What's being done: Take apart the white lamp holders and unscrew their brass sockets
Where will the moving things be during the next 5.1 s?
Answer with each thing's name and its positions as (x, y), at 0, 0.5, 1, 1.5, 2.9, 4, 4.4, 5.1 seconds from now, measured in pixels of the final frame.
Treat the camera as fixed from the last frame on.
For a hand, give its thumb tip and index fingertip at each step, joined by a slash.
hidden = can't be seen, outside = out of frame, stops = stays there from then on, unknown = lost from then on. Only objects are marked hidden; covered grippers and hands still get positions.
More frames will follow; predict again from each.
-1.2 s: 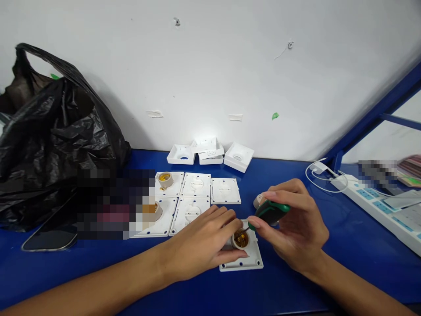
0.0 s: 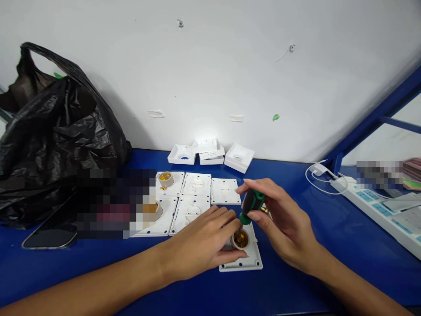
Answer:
green and black screwdriver: (250, 206) (263, 216) (268, 215) (272, 217) (255, 211) stops
right hand: (250, 215)/(247, 185) (246, 215)/(256, 200) (253, 207)/(261, 200) (256, 205)/(264, 203) (253, 221)/(252, 181) (260, 219)/(248, 194) stops

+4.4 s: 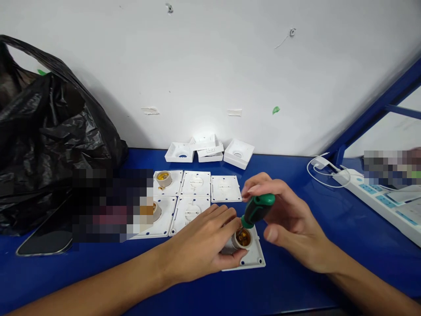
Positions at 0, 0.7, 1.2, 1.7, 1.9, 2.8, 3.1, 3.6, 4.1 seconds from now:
green and black screwdriver: (255, 212) (255, 211) (256, 211) (257, 208) (260, 209) (260, 204) (259, 203) (261, 197) (286, 156)
ceramic and brass socket: (243, 239) (243, 238) (242, 237) (244, 235) (244, 236) (244, 235) (244, 235) (244, 233) (249, 200)
left hand: (246, 250)/(245, 234) (248, 250)/(248, 233) (250, 251)/(248, 230) (252, 255)/(244, 231) (252, 255)/(243, 232) (251, 253)/(243, 231) (249, 254)/(243, 230) (251, 249)/(244, 226) (248, 204)/(249, 195)
right hand: (265, 221)/(249, 193) (263, 218)/(250, 193) (264, 216)/(250, 190) (266, 211)/(252, 187) (268, 210)/(256, 190) (268, 205)/(256, 183) (269, 200)/(255, 181) (269, 193)/(263, 170) (299, 142)/(299, 139)

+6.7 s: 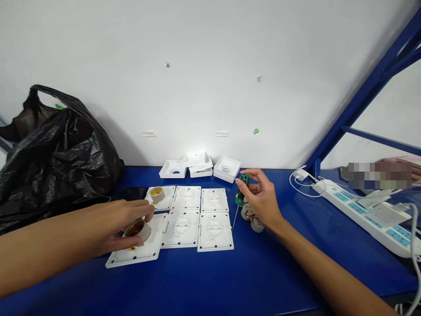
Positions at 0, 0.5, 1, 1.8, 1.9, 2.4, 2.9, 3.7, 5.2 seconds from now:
green and black screwdriver: (241, 195) (238, 191) (246, 186) (248, 191) (245, 195) (243, 202) (243, 205) (228, 199) (233, 205)
white square base plate: (215, 231) (206, 229) (196, 228) (194, 230) (194, 229) (186, 226) stops
ceramic and brass socket: hidden (213, 234) (231, 228) (226, 230) (226, 230) (225, 234) stops
white square base plate: hidden (216, 242) (230, 236) (226, 239) stops
white square base plate: (181, 227) (181, 227) (164, 228) (153, 227) stops
right hand: (236, 181)/(241, 177) (234, 184)/(244, 176) (245, 178)/(255, 171) (245, 179)/(254, 172) (241, 185)/(249, 176) (238, 200)/(245, 186) (230, 201)/(236, 189) (229, 199)/(219, 188) (236, 214)/(232, 187)

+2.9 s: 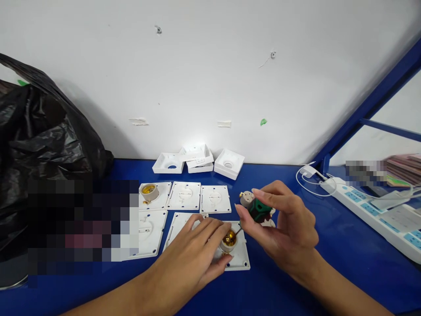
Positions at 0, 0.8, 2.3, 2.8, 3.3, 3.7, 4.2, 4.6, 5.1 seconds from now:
green and black screwdriver: (255, 213) (237, 206) (242, 212) (244, 211) (248, 213) (249, 215) (244, 217) (254, 214) (246, 214)
left hand: (228, 255)/(235, 233) (226, 256)/(234, 236) (224, 256)/(236, 232) (223, 254)/(235, 230) (220, 255)/(233, 230) (222, 260)/(232, 237) (226, 264)/(235, 233) (227, 264)/(233, 235) (227, 260)/(233, 238)
right hand: (237, 206)/(249, 193) (238, 205)/(224, 191) (244, 222)/(242, 190) (243, 216)/(245, 188) (244, 216)/(246, 191) (244, 217)/(251, 194) (238, 220)/(248, 195) (243, 218)/(264, 192) (236, 220)/(247, 192)

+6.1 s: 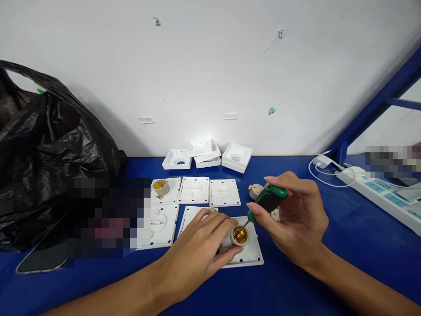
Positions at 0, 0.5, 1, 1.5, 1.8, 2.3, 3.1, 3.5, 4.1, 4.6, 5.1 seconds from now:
green and black screwdriver: (265, 203) (258, 204) (257, 207) (245, 205) (239, 209) (244, 205) (245, 214) (246, 211) (250, 217) (255, 212) (290, 160)
ceramic and brass socket: (239, 236) (239, 236) (239, 238) (239, 238) (239, 238) (239, 237) (239, 238) (239, 237) (238, 238) (239, 237) (247, 211)
left hand: (241, 247)/(241, 231) (241, 246)/(240, 233) (241, 249)/(239, 235) (240, 246)/(239, 237) (240, 248)/(240, 237) (240, 247)/(240, 235) (244, 250)/(238, 238) (246, 251)/(239, 238) (244, 250)/(239, 239) (246, 249)/(242, 231) (244, 217)/(247, 207)
right hand: (249, 205)/(267, 183) (241, 210)/(257, 182) (241, 209)/(259, 180) (243, 220)/(247, 179) (238, 225)/(236, 187) (243, 221)/(241, 181) (247, 230)/(238, 188) (249, 225)/(243, 183) (245, 234)/(243, 198) (257, 221)/(254, 188) (300, 147)/(305, 137)

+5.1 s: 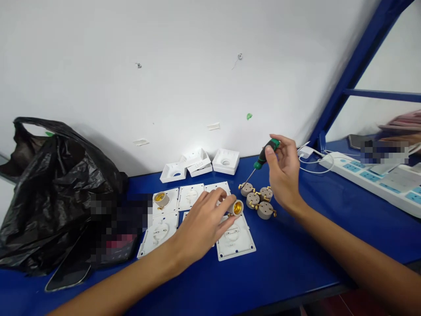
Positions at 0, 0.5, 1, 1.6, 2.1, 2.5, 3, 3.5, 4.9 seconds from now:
green and black screwdriver: (262, 159) (262, 158) (259, 160) (255, 164) (258, 163) (256, 162) (258, 162) (257, 165) (255, 171)
ceramic and brass socket: (236, 208) (242, 199) (240, 198) (241, 200) stops
ceramic and brass socket: (161, 199) (161, 199) (161, 199) (161, 199) (161, 199) (161, 199) (161, 199) (161, 199) (210, 187)
white square base plate: (164, 203) (164, 203) (164, 203) (164, 203) (164, 203) (164, 203) (164, 203) (164, 203) (216, 195)
left hand: (235, 213)/(236, 204) (227, 208)/(254, 207) (241, 203)/(239, 198) (240, 207)/(239, 197) (241, 207)/(240, 196) (231, 240)/(231, 235) (238, 277)/(232, 239) (227, 253)/(224, 233) (222, 186)/(216, 190)
right hand: (266, 147)/(269, 138) (264, 150)/(265, 140) (260, 152)/(261, 142) (257, 155)/(257, 145) (259, 154)/(261, 143) (256, 156)/(258, 144) (258, 156)/(260, 143) (256, 159)/(259, 146) (257, 162)/(259, 150)

